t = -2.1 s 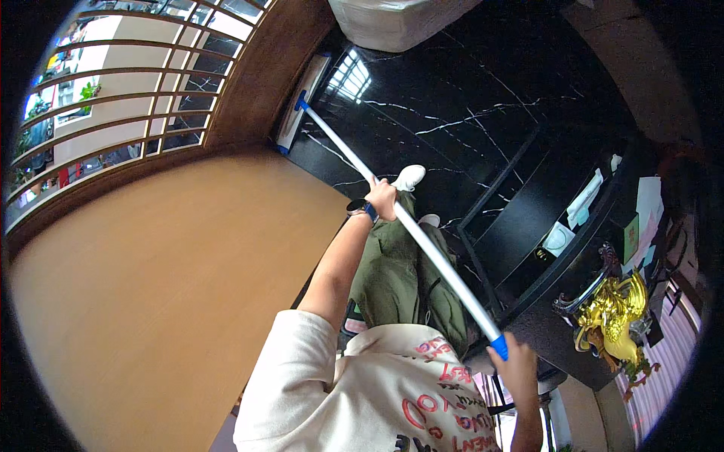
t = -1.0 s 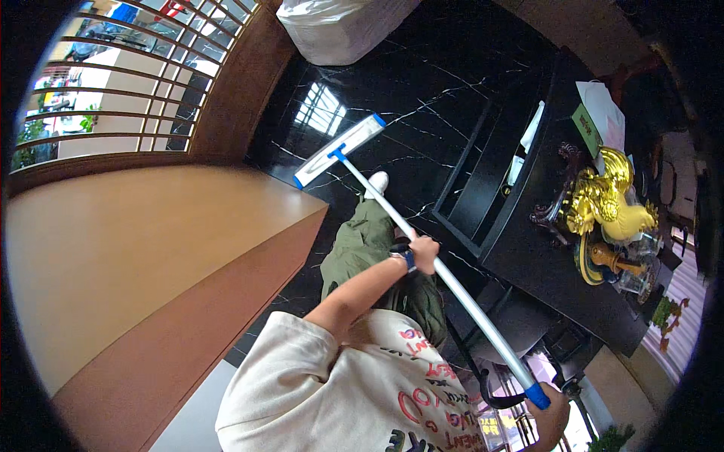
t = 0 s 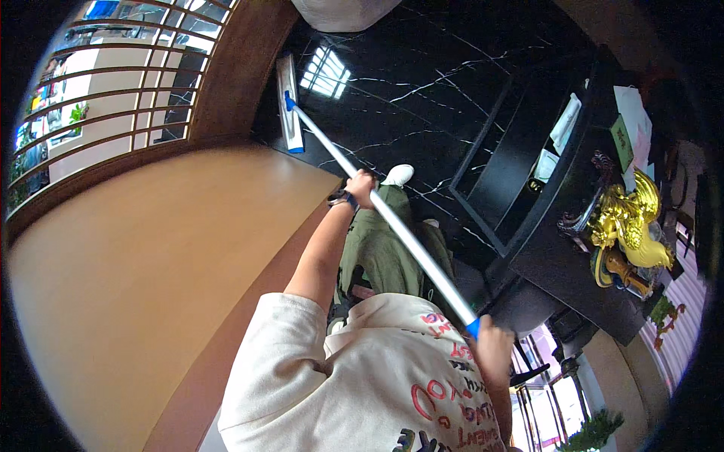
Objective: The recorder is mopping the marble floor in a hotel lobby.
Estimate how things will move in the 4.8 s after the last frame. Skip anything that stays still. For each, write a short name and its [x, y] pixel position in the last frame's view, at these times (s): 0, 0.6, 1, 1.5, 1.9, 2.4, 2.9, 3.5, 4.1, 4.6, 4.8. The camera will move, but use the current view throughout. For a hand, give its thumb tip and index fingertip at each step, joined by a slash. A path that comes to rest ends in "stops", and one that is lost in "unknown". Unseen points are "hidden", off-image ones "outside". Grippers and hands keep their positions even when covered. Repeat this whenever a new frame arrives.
blue and white flat mop with silver pole: [362, 183] [441, 245] [439, 254] [375, 216] [365, 226] [426, 287] [406, 255] [406, 289] [382, 259] [412, 242] [445, 254]
left hand: [372, 202]/[368, 194] [453, 259]/[451, 253] [445, 269]/[446, 264] [382, 230]/[384, 225] [370, 235]/[372, 233] [423, 302]/[425, 298] [395, 263]/[399, 255] [398, 295]/[400, 291] [382, 268]/[385, 264] [423, 260]/[430, 252] [463, 263]/[461, 261]
right hand: [477, 338]/[487, 328] [526, 388]/[535, 378] [503, 397]/[513, 388] [448, 375]/[456, 364] [428, 380]/[436, 373] [443, 431]/[458, 424] [425, 406]/[438, 401] [412, 422]/[420, 424] [428, 405]/[438, 404] [496, 404]/[509, 401] [530, 421]/[547, 412]

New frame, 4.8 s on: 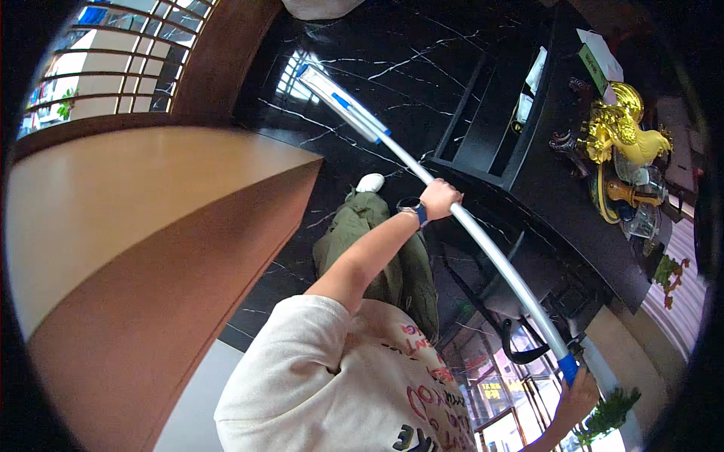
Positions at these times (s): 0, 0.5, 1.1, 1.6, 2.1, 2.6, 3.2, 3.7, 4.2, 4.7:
blue and white flat mop with silver pole: [437, 189] [455, 229] [411, 197] [356, 176] [394, 230] [430, 295] [397, 252] [362, 231] [374, 248] [385, 239]
left hand: [457, 206]/[455, 205] [478, 243]/[477, 240] [428, 205]/[427, 200] [373, 188]/[370, 184] [406, 242]/[408, 238] [430, 309]/[430, 304] [396, 262]/[397, 259] [360, 219]/[358, 219] [379, 232]/[375, 236] [382, 224]/[381, 225]
right hand: [565, 384]/[585, 367] [610, 382]/[616, 374] [594, 348]/[606, 331] [532, 323]/[549, 300] [506, 387]/[523, 378] [463, 436]/[476, 435] [440, 418]/[458, 415] [479, 382]/[488, 376] [491, 406]/[502, 395] [515, 386]/[531, 370]

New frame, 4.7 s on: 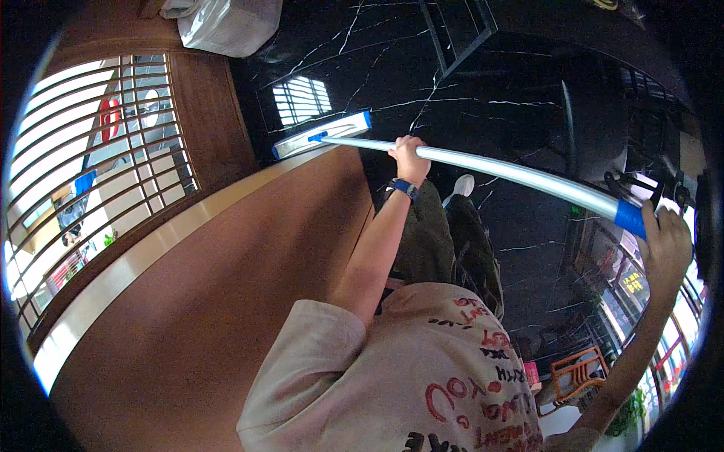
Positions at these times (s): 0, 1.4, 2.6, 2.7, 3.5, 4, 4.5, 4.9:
blue and white flat mop with silver pole: [421, 151] [441, 174] [501, 280] [501, 277] [499, 256] [533, 290] [559, 317] [555, 292]
left hand: [423, 150]/[423, 151] [458, 200]/[460, 200] [500, 297]/[502, 285] [499, 292]/[499, 280] [484, 246]/[486, 242] [518, 285]/[521, 285] [530, 291]/[530, 286] [514, 250]/[513, 249]
right hand: [646, 237]/[651, 203] [531, 359]/[541, 361] [543, 408]/[554, 402] [547, 404]/[557, 398] [577, 366]/[588, 353] [567, 393]/[576, 384] [578, 393]/[586, 387] [581, 361]/[581, 360]

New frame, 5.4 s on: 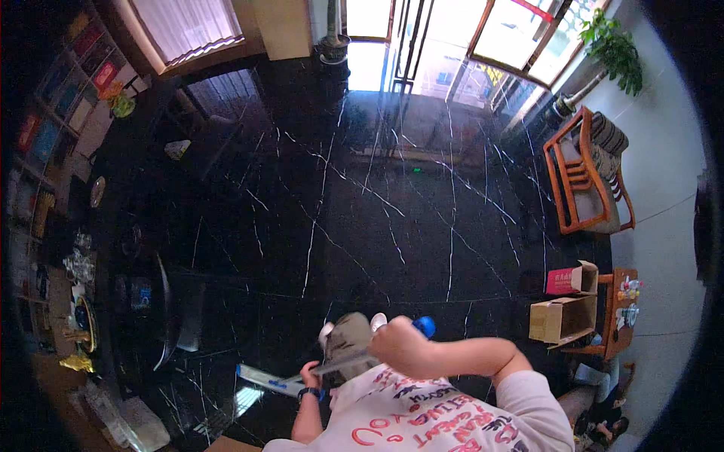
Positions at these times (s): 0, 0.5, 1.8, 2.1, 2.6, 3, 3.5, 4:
blue and white flat mop with silver pole: [322, 370] [380, 229] [424, 96] [403, 74] [445, 98] [475, 119] [482, 92] [477, 76]
left hand: [314, 365]/[317, 362] [357, 252]/[358, 253] [438, 124]/[439, 123] [406, 97]/[407, 97] [458, 126]/[456, 127] [479, 148]/[480, 150] [479, 116]/[479, 117] [486, 96]/[485, 97]
right hand: [390, 350]/[395, 350] [486, 169]/[487, 169] [519, 113]/[522, 123] [474, 81]/[479, 89] [539, 109]/[543, 113] [563, 161]/[564, 164] [535, 113]/[532, 117] [541, 86]/[539, 90]

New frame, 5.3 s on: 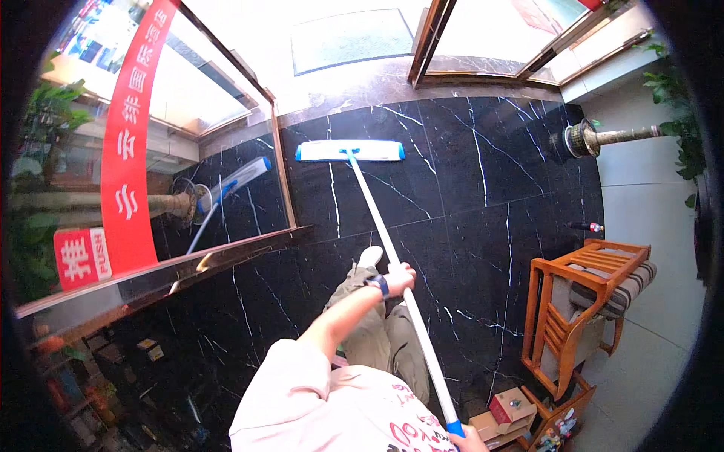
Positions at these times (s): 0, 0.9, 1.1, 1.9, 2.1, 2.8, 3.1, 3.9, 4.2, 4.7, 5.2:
blue and white flat mop with silver pole: [395, 262] [422, 323] [425, 311] [359, 163] [368, 180] [354, 170] [371, 201] [425, 301] [431, 280] [412, 200] [482, 204]
left hand: [404, 291]/[406, 287] [423, 345]/[427, 342] [423, 332]/[428, 330] [365, 190]/[367, 189] [377, 208]/[381, 207] [359, 192]/[360, 189] [379, 222]/[382, 221] [430, 323]/[433, 315] [440, 299]/[442, 296] [425, 220]/[423, 218] [487, 223]/[492, 222]
right hand: [446, 436]/[445, 436] [456, 442]/[456, 442] [462, 435]/[463, 435] [395, 303]/[402, 312] [417, 324]/[424, 329] [390, 303]/[400, 311] [426, 341]/[433, 344] [495, 416]/[499, 412] [521, 389]/[530, 381] [555, 274]/[561, 264] [588, 291]/[593, 283]

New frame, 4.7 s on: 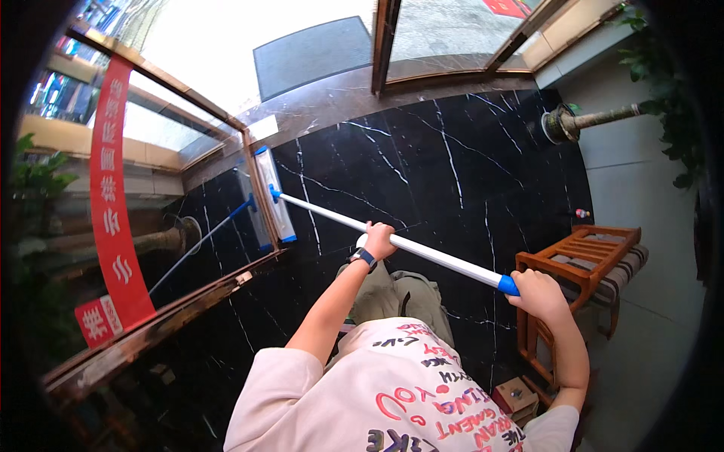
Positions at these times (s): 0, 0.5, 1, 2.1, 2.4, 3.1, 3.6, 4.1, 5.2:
blue and white flat mop with silver pole: [371, 231] [445, 225] [501, 269] [482, 240] [511, 291] [514, 202] [535, 208] [550, 269] [557, 153]
left hand: [392, 242]/[389, 241] [457, 239]/[461, 237] [504, 302]/[507, 298] [470, 267]/[475, 265] [501, 327]/[506, 323] [501, 228]/[504, 225] [516, 233]/[519, 232] [542, 298]/[543, 297] [539, 171]/[541, 172]
right hand: [512, 299]/[519, 287] [558, 306]/[564, 297] [560, 381]/[560, 378] [533, 358]/[529, 356] [531, 384]/[527, 383] [551, 317]/[547, 317] [576, 318]/[575, 319] [568, 386]/[562, 383] [594, 242]/[590, 244]

